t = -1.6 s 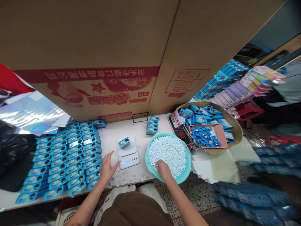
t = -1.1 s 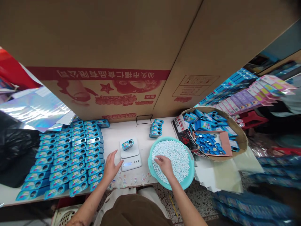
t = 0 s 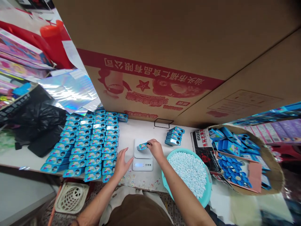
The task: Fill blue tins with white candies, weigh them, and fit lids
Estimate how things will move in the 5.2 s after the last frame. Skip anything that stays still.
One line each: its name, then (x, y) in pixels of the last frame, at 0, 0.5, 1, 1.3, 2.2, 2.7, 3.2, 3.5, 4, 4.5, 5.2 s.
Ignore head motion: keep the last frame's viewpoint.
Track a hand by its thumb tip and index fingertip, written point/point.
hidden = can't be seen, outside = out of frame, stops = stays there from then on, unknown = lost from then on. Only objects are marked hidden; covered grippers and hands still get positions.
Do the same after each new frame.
blue candy tin: (142, 146) (142, 146) (142, 146) (142, 141) (123, 120) stops
blue candy tin: (173, 142) (173, 142) (173, 142) (173, 142) (173, 142) (175, 139) (153, 145) (145, 145) (143, 148) stops
left hand: (132, 157)/(128, 149) (131, 157)/(128, 149) (137, 156)/(134, 146) (143, 143)/(143, 139) (160, 132)/(162, 129) (175, 141)/(177, 137) (153, 148)/(154, 142) (145, 150)/(143, 141) (135, 183)/(130, 172) (134, 201)/(129, 189) (108, 192)/(109, 181)
right hand: (148, 145)/(146, 143) (157, 145)/(157, 144) (174, 172)/(172, 169) (170, 174)/(169, 170) (178, 175)/(177, 172) (185, 188)/(184, 184) (188, 189)/(187, 184) (184, 191)/(183, 185) (178, 186)/(180, 179) (177, 183)/(174, 179) (176, 181)/(176, 179)

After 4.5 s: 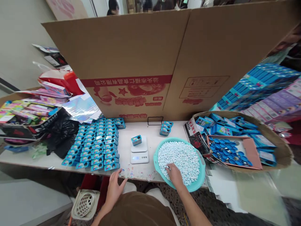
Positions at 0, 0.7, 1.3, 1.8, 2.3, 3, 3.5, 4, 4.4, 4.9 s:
left hand: (125, 178)/(122, 170) (105, 170)/(106, 163) (106, 166)/(105, 161) (111, 168)/(109, 163) (104, 176)/(102, 172) (104, 177)/(103, 173) (103, 177)/(102, 174) (103, 179)/(102, 175) (103, 180)/(102, 177) (105, 178)/(104, 175)
right hand: (168, 168)/(166, 166) (167, 167)/(169, 167) (166, 163)/(166, 163) (145, 139)/(146, 139) (138, 138)/(138, 138) (139, 140)/(139, 139) (139, 140)/(138, 139) (139, 141)/(138, 139) (138, 140)/(138, 138) (163, 154)/(165, 152)

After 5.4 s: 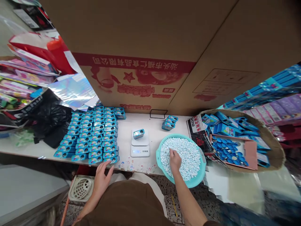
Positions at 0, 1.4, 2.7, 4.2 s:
left hand: (113, 167)/(111, 162) (107, 170)/(105, 167) (110, 166)/(109, 164) (142, 137)/(142, 130)
right hand: (170, 149)/(169, 153) (147, 121)/(142, 125) (166, 134)/(160, 136) (166, 152)/(165, 152)

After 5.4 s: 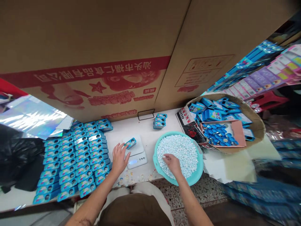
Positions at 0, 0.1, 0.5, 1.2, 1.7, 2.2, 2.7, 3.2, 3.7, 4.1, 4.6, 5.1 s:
blue candy tin: (130, 144) (130, 144) (130, 144) (130, 144) (130, 144) (130, 144) (130, 144) (130, 144) (130, 144) (130, 145) (105, 135) (106, 131)
left hand: (129, 153)/(128, 146) (129, 153)/(128, 146) (130, 154)/(129, 147) (128, 153)/(127, 147) (125, 154)/(124, 148) (123, 150)/(121, 144) (126, 148)/(124, 142) (124, 152)/(122, 146) unknown
right hand: (164, 157)/(163, 156) (165, 156)/(164, 155) (167, 155)/(167, 154) (136, 142)/(133, 140) (144, 143)/(142, 142) (174, 159)/(173, 156) (166, 160)/(165, 157) (167, 160)/(165, 158) (168, 160)/(167, 159) (167, 164)/(167, 163) (169, 164)/(170, 161) (169, 161)/(170, 158)

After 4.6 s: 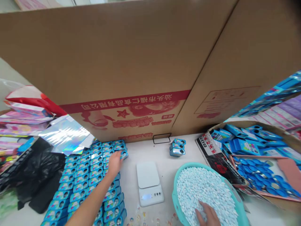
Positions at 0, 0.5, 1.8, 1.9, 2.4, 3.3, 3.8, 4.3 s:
blue candy tin: (177, 152) (177, 152) (148, 170) (148, 169) (147, 173) stops
left hand: (123, 157)/(124, 152) (147, 152)/(147, 146) (148, 174)/(146, 167) (148, 174)/(145, 166) (136, 213)/(132, 199) outside/(131, 216) outside outside
right hand: (198, 209)/(198, 204) (197, 204)/(199, 199) (211, 197)/(220, 192) (210, 195)/(216, 191) (208, 196)/(208, 196) (183, 174)/(183, 180) (160, 156)/(155, 161) (156, 158)/(150, 166)

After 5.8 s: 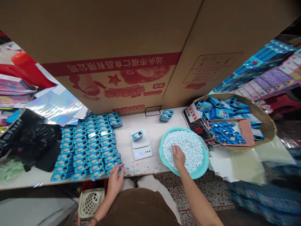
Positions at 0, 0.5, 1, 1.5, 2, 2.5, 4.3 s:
left hand: (125, 168)/(124, 165) (124, 169)/(124, 167) (119, 175)/(118, 172) (116, 178)/(116, 176) (116, 180)/(116, 177) (116, 182)/(116, 179) unknown
right hand: (172, 146)/(172, 148) (176, 139)/(175, 144) (148, 120)/(146, 126) (142, 122)/(139, 129) (142, 124)/(138, 130) (151, 127)/(147, 132) unknown

